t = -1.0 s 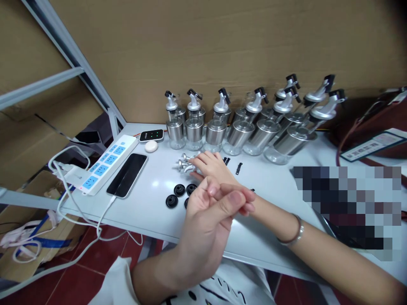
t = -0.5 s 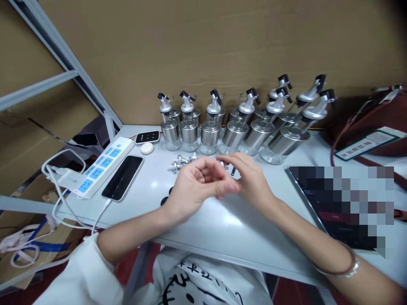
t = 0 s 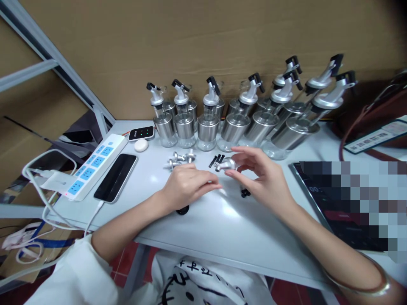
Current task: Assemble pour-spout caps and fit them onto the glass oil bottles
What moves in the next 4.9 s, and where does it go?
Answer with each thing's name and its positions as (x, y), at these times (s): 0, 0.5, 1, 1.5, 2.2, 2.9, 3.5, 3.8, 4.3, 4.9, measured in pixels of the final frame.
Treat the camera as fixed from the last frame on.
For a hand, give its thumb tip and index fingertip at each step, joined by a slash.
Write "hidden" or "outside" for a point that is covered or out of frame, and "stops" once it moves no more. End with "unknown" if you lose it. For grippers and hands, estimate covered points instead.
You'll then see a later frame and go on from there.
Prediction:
silver pour spout body: (226, 165) (223, 174) (219, 178) (218, 183) (217, 182) (216, 182) (218, 183) (218, 183) (219, 183) (221, 191)
small black spout tip: hidden hidden hidden hidden hidden (244, 185) (228, 170) (226, 172) (227, 173) (229, 178)
left hand: (222, 185)/(215, 184) (222, 191)/(215, 175) (210, 177)/(208, 180) (209, 182)/(206, 186) (209, 182)/(205, 185) (209, 181)/(204, 185) (210, 183)/(205, 186) (210, 184)/(206, 187) (210, 183)/(206, 186) (215, 190)/(208, 192)
right hand: (226, 171)/(228, 150) (229, 167)/(224, 171) (224, 173)/(221, 173) (235, 181)/(233, 182) (236, 183)/(238, 186) (242, 182)/(242, 183) (229, 172)/(230, 167) (227, 175)/(228, 173) (229, 169)/(219, 172) (229, 178)/(218, 181)

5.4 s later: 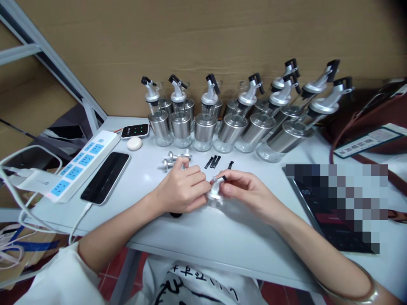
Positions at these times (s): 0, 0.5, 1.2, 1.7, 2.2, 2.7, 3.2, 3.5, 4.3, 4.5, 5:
silver pour spout body: (216, 191) (223, 183) (224, 183) (227, 179) (232, 167) (227, 172) (214, 167) (215, 169) (216, 174) stops
small black spout tip: (225, 178) (231, 171) (231, 170) (234, 169) (248, 163) (241, 166) hidden hidden hidden hidden hidden
black ribbed round stopper: hidden (179, 191) (210, 177) (213, 176) (219, 179) (218, 179) (212, 177) (213, 181) stops
left hand: (210, 190)/(203, 192) (192, 195)/(191, 191) (208, 186)/(201, 183) (210, 184)/(213, 179) (211, 184)/(213, 183) (212, 187)/(216, 172) (211, 187)/(219, 161) (211, 191)/(219, 166) (213, 191)/(215, 175) stops
right hand: (220, 186)/(217, 189) (221, 181)/(225, 189) (224, 178)/(218, 181) (227, 176)/(220, 176) (235, 164)/(233, 165) (229, 169)/(225, 170) (217, 187)/(218, 166) (218, 188)/(216, 171) (219, 190)/(216, 177) stops

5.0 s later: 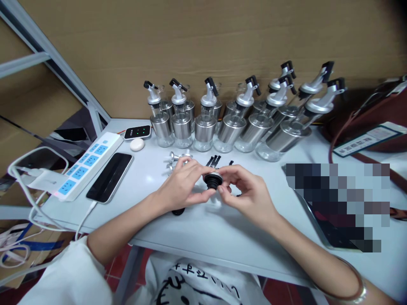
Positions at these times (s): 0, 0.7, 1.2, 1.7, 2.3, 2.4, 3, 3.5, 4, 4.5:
silver pour spout body: (214, 174) (213, 173) (210, 177) (209, 179) (210, 181) (210, 181) (209, 179) (211, 174) (214, 177) (213, 173)
black ribbed round stopper: (213, 180) (214, 181) (210, 184) (209, 187) (210, 189) (210, 188) (209, 186) (212, 182) (213, 183) (214, 179)
left hand: (214, 190)/(215, 173) (210, 186)/(204, 180) (207, 192)/(203, 186) (204, 194)/(202, 188) (205, 194)/(201, 191) (204, 194)/(201, 192) (206, 191)/(202, 188) (209, 186)/(208, 179) (220, 199)/(219, 176) (215, 189)/(217, 169)
right hand: (218, 187)/(217, 176) (218, 187)/(219, 173) (216, 191)/(209, 179) (215, 193)/(210, 181) (217, 195)/(212, 187) (217, 195)/(212, 188) (215, 193)/(211, 182) (211, 190)/(215, 178) (211, 192)/(218, 182) (211, 188)/(215, 172)

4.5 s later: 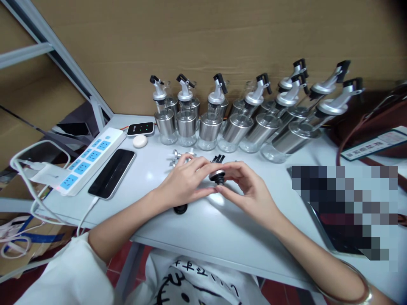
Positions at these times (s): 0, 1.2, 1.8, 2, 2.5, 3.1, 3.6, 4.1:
black ribbed round stopper: (219, 179) (216, 184) (215, 187) stops
black flip lever: (236, 164) (236, 164) (236, 164) (236, 164) (236, 168) (233, 171) (231, 174) (228, 167)
left hand: (219, 189)/(222, 168) (218, 189)/(225, 177) (220, 192)/(223, 181) (220, 193)/(222, 182) (220, 194)/(222, 184) (219, 193)/(222, 184) (219, 194)/(223, 185) (216, 190)/(225, 183)
right hand: (216, 187)/(220, 171) (218, 187)/(227, 184) (227, 172)/(222, 170) (230, 174)/(224, 173) (238, 173)/(237, 169) (235, 175)/(232, 174) (238, 179)/(230, 174) (231, 169)/(232, 169)

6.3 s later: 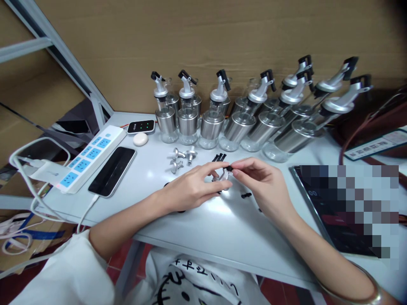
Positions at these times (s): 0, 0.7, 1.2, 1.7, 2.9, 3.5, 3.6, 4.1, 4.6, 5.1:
black flip lever: (229, 169) (232, 173) (235, 171) (232, 166) (237, 170) (236, 171) (237, 171) (235, 174) (233, 172) (232, 168)
right hand: (232, 171)/(233, 169) (232, 173)/(234, 170) (236, 172)/(236, 163) (235, 169)/(234, 160) (236, 167)/(234, 161) (236, 167)/(232, 162) (236, 167)/(232, 162) (233, 170)/(231, 165) (232, 170)/(232, 167) (234, 169)/(236, 168)

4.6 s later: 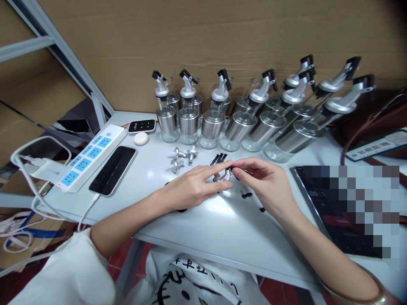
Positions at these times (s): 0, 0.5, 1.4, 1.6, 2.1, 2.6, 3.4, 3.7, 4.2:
silver pour spout body: (226, 176) (226, 175) (227, 179) (226, 179) (223, 168) (224, 170) (225, 168) (229, 177) (228, 178)
black ribbed round stopper: hidden hidden hidden hidden (218, 184) (220, 186) (222, 180) (224, 189) (223, 191)
black flip lever: (233, 172) (232, 168) (234, 174) (231, 171) (229, 162) (230, 163) (228, 155) (235, 166) (234, 172)
left hand: (219, 187)/(229, 186) (219, 187)/(229, 186) (219, 191)/(231, 190) (220, 191)/(230, 189) (217, 186)/(231, 178) (218, 187)/(232, 181) (221, 186)/(221, 171) (221, 190)/(223, 188) (218, 187)/(231, 188)
right hand: (233, 170)/(232, 167) (235, 169)/(236, 168) (232, 171)/(234, 171) (231, 171)/(232, 171) (225, 182)/(227, 158) (235, 172)/(230, 166) (228, 179)/(231, 168) (240, 168)/(238, 170) (237, 174)/(227, 178)

